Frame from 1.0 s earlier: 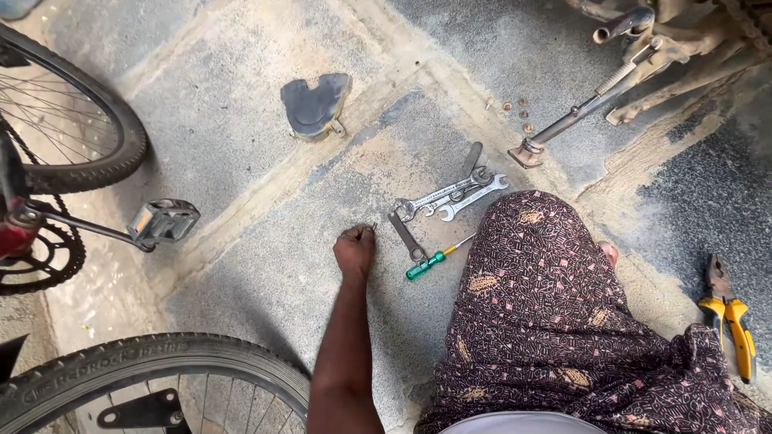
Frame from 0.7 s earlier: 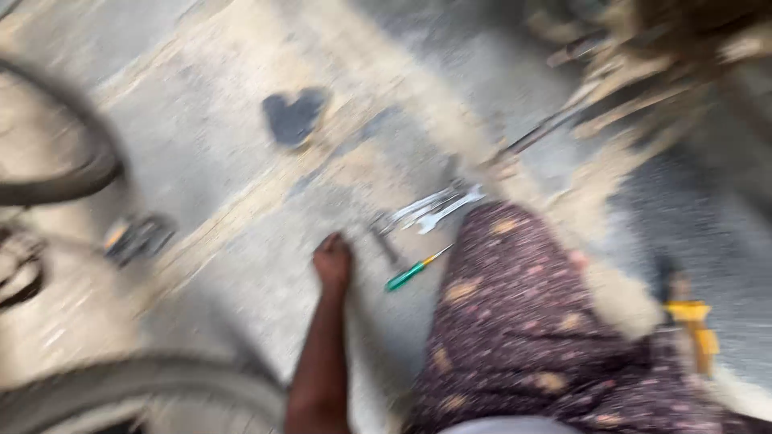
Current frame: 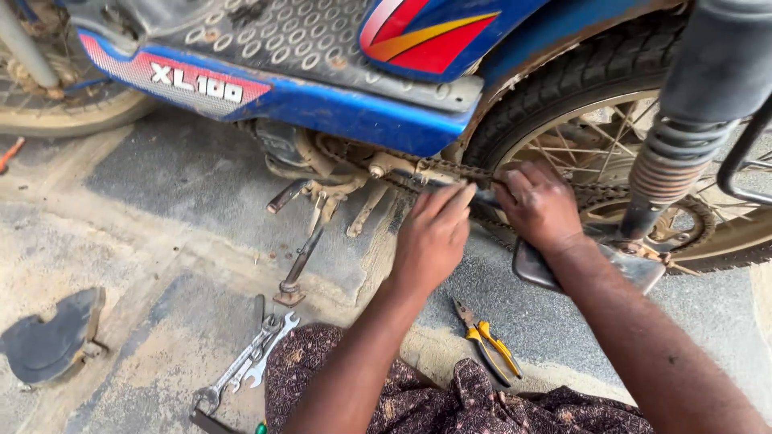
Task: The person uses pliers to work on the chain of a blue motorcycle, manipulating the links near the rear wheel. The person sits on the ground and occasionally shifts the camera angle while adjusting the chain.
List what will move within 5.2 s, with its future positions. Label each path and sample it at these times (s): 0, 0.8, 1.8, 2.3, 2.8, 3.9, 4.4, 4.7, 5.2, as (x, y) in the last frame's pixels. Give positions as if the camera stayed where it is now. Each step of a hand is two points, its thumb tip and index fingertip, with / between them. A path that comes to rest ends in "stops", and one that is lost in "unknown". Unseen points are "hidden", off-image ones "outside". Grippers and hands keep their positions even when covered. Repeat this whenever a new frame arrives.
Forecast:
yellow and black pliers: (481, 339) (481, 339) (481, 339) (481, 339) (481, 339) (473, 263) (481, 239) (488, 262) (499, 267)
motorcycle drive chain: (476, 175) (490, 178) (499, 184) (502, 180) (491, 190) (510, 194) (516, 195) (515, 203) (521, 204)
left hand: (462, 215)/(468, 186) (474, 182)/(484, 163) (473, 190)/(488, 173) (466, 189)/(492, 168) (472, 193)/(482, 177) (478, 179)/(487, 185) (481, 180)/(488, 186) (484, 187)/(492, 189) (485, 188)/(492, 189)
right hand: (499, 188)/(506, 178) (494, 192)/(493, 174) (513, 194)/(516, 177) (514, 200)/(518, 188) (508, 243)/(510, 234) (448, 283)/(463, 267) (459, 251)/(466, 247) (464, 259)/(472, 247) (472, 265)/(481, 255)

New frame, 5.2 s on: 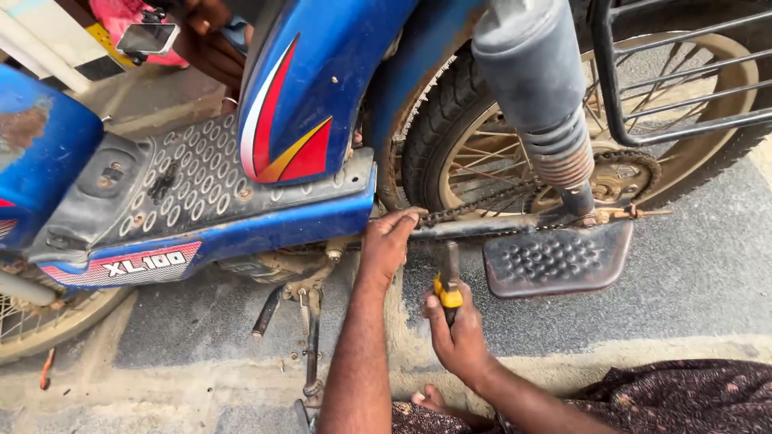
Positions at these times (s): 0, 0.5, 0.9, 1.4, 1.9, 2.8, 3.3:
yellow and black pliers: (449, 289) (437, 276) (446, 297) (448, 292) (442, 278) (438, 294) (445, 273)
right hand: (427, 294)/(437, 277) (428, 294)/(433, 285) (423, 322)/(441, 311) (441, 326)/(439, 295) (429, 294)/(432, 275) (431, 329)/(428, 295) (438, 285)/(436, 270)

